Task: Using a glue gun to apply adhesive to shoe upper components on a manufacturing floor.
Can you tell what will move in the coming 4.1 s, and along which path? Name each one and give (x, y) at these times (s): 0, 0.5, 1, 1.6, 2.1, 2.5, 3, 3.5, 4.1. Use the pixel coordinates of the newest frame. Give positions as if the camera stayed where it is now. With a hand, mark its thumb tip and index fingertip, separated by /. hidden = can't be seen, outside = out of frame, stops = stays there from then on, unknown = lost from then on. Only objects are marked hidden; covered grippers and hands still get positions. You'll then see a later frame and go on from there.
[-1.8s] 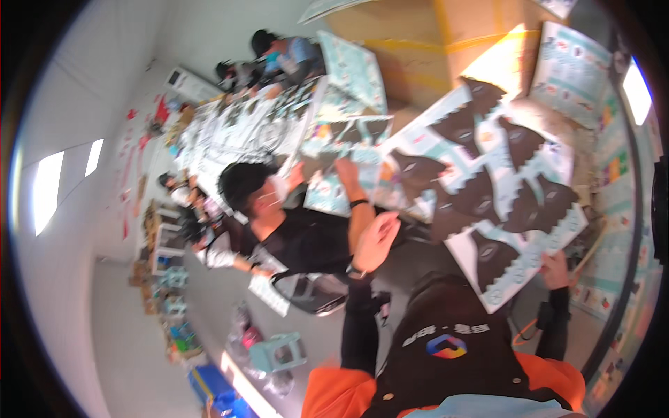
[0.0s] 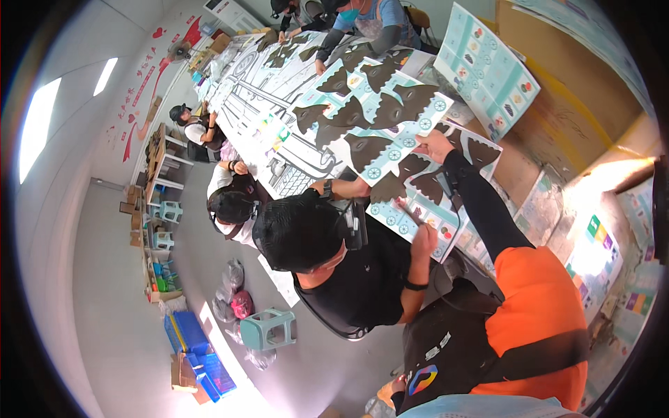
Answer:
printed sheet carrying dark shoe uppers: (371, 113) (389, 99) (406, 115) stops
left hand: (430, 233)/(426, 231) (459, 229)/(459, 220) (435, 315)/(432, 307) (400, 355)/(403, 358) (434, 343)/(434, 344) (432, 350)/(432, 354) (415, 357)/(417, 355) (420, 340)/(420, 340) (421, 351)/(423, 350)
right hand: (415, 136)/(412, 131) (407, 120)/(407, 119) (513, 175)/(510, 179) (517, 331)/(514, 330) (540, 342)/(538, 340) (538, 334)/(537, 332) (521, 343)/(519, 342) (523, 349)/(522, 348) (524, 351)/(522, 349)

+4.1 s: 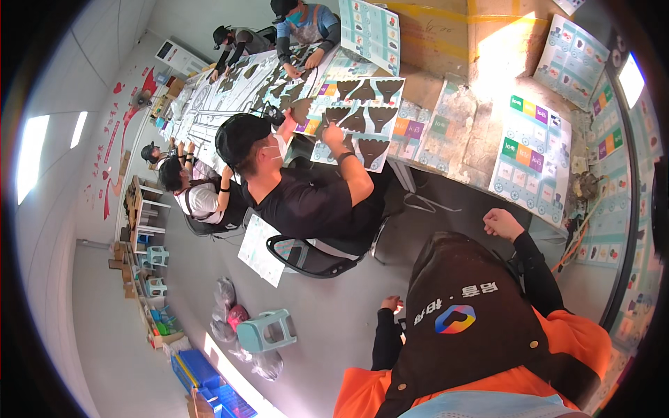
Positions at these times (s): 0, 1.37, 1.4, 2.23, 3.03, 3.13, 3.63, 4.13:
printed sheet with nine dark shoe uppers: (360, 121) (360, 121) (360, 121) (360, 121) (415, 147) (421, 142) (514, 158) (520, 158)
left hand: (398, 294)/(400, 294) (401, 295)/(402, 295) (401, 295)/(402, 295) (399, 293)/(401, 294) (372, 307)/(373, 306) (373, 311)/(374, 308) (448, 224)/(452, 226) (449, 221)/(447, 220)
right hand: (486, 221)/(485, 222) (488, 226)/(486, 228) (488, 226)/(486, 228) (485, 229)/(484, 231) (456, 182)/(454, 183) (467, 186)/(467, 181) (534, 206)/(537, 200) (545, 212)/(546, 208)

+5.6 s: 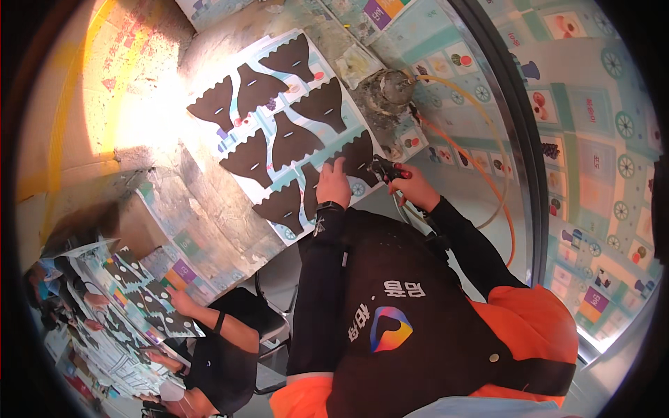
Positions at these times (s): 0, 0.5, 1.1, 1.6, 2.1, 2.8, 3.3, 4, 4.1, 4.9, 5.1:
glue spray gun with hose: (387, 170) (380, 175) (384, 186) (345, 188) (354, 185) (330, 209) (302, 215) (303, 216) (303, 192) (267, 173) (276, 168)
left hand: (344, 175)/(343, 159) (344, 176)/(343, 161) (325, 192)/(321, 181) (319, 210)/(308, 201) (320, 208)/(310, 200) (314, 242)/(303, 223) (316, 243)/(301, 225) (313, 243)/(301, 226) (290, 232)/(275, 218) (263, 191)/(244, 166) (263, 191)/(244, 167)
right hand: (392, 184)/(385, 175) (388, 187)/(382, 185) (393, 200)/(379, 191) (351, 200)/(351, 193) (363, 196)/(359, 191) (339, 222)/(333, 212) (314, 222)/(308, 216) (320, 226)/(309, 221) (317, 208)/(303, 201) (275, 182)/(273, 181) (287, 179)/(282, 177)

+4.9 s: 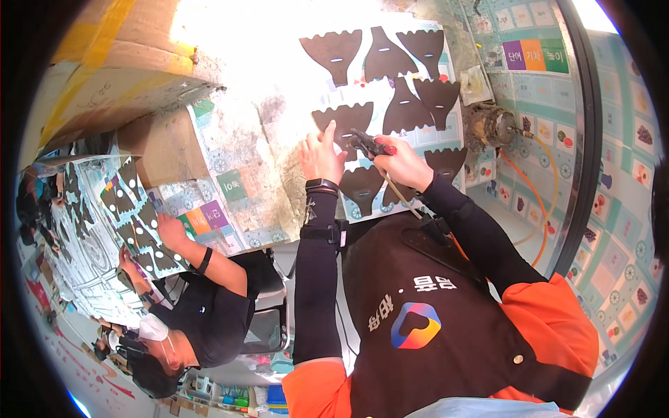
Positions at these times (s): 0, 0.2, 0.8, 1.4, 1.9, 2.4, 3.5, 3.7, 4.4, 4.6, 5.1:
glue spray gun with hose: (371, 145) (381, 144) (441, 114) (432, 122) (479, 116) (461, 106) (509, 152) (506, 159) (476, 106) (450, 75) (428, 63)
dark scalloped shoe upper piece: (438, 99) (438, 99) (438, 99) (438, 99) (438, 99) (445, 86) (455, 97) stops
dark scalloped shoe upper piece: (386, 57) (386, 57) (386, 57) (386, 57) (386, 57) (386, 57) (386, 57) (386, 57) (417, 67) (415, 60) (410, 56)
left hand: (341, 155)/(333, 123) (341, 156)/(332, 125) (392, 129)/(388, 108) (387, 124)/(386, 113) (422, 108)/(424, 89) (427, 104)/(431, 77) (428, 105)/(430, 84) (425, 90)/(436, 73) (399, 75)/(403, 39) (397, 84)/(397, 50) (395, 89)/(393, 53)
right hand: (379, 158)/(374, 156) (390, 160)/(384, 155) (439, 132)/(433, 119) (433, 130)/(426, 125) (474, 131)/(466, 122) (457, 116)/(451, 110) (507, 167)/(498, 151) (503, 173)/(495, 157) (477, 121)/(465, 109) (452, 89)/(442, 83) (431, 77)/(428, 81)

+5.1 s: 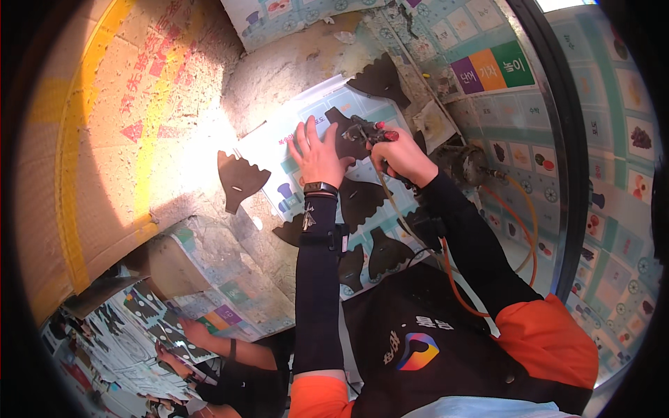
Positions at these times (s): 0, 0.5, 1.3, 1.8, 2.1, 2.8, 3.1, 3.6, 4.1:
glue spray gun with hose: (370, 133) (369, 137) (372, 162) (326, 169) (321, 177) (388, 161) (447, 166) (455, 169) (458, 174)
dark scalloped shoe upper piece: (240, 180) (240, 180) (284, 165) (294, 161) (294, 159) (309, 158) (283, 161) stops
dark scalloped shoe upper piece: (348, 134) (344, 134) (394, 120) stops
left hand: (349, 161)/(335, 125) (343, 161)/(329, 127) (286, 169)/(277, 175) (305, 186)/(282, 158) (305, 185)/(282, 158) (310, 140)/(287, 131) (360, 87)/(342, 72) (357, 79)/(345, 68) (365, 76)/(354, 61)
right hand: (377, 149)/(375, 153) (379, 156)/(373, 153) (381, 181)/(364, 168) (334, 184)/(327, 176) (334, 196)/(325, 188) (398, 185)/(381, 169) (450, 187)/(436, 168) (455, 188)/(443, 170) (457, 195)/(445, 177)

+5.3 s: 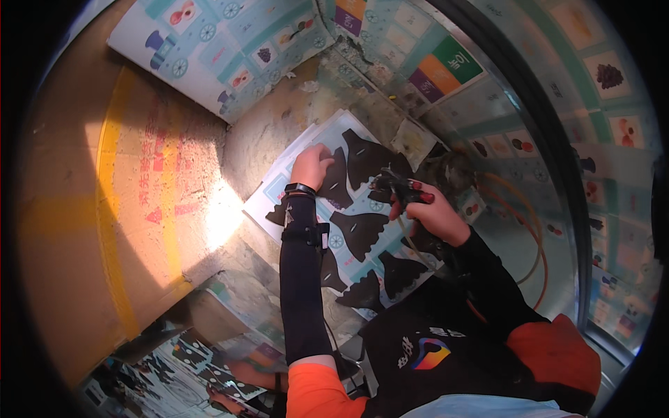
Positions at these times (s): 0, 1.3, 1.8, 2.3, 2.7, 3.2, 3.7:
printed sheet with nine dark shoe uppers: (351, 219) (351, 219) (351, 219) (351, 219) (356, 219) (367, 223) (351, 268)
glue spray gun with hose: (401, 189) (357, 192) (469, 212) hidden hidden hidden hidden
left hand: (330, 161)/(326, 153) (321, 188)/(322, 172) (312, 257)/(306, 248) (351, 349)/(345, 344) (368, 368)/(361, 363) (374, 387)/(368, 384) (380, 379)/(372, 377)
right hand: (411, 209)/(396, 197) (363, 207)/(359, 201) (469, 229)/(474, 209) (422, 271)/(417, 271) (415, 262)/(411, 256) (422, 265)/(420, 259) (450, 288)/(446, 282)

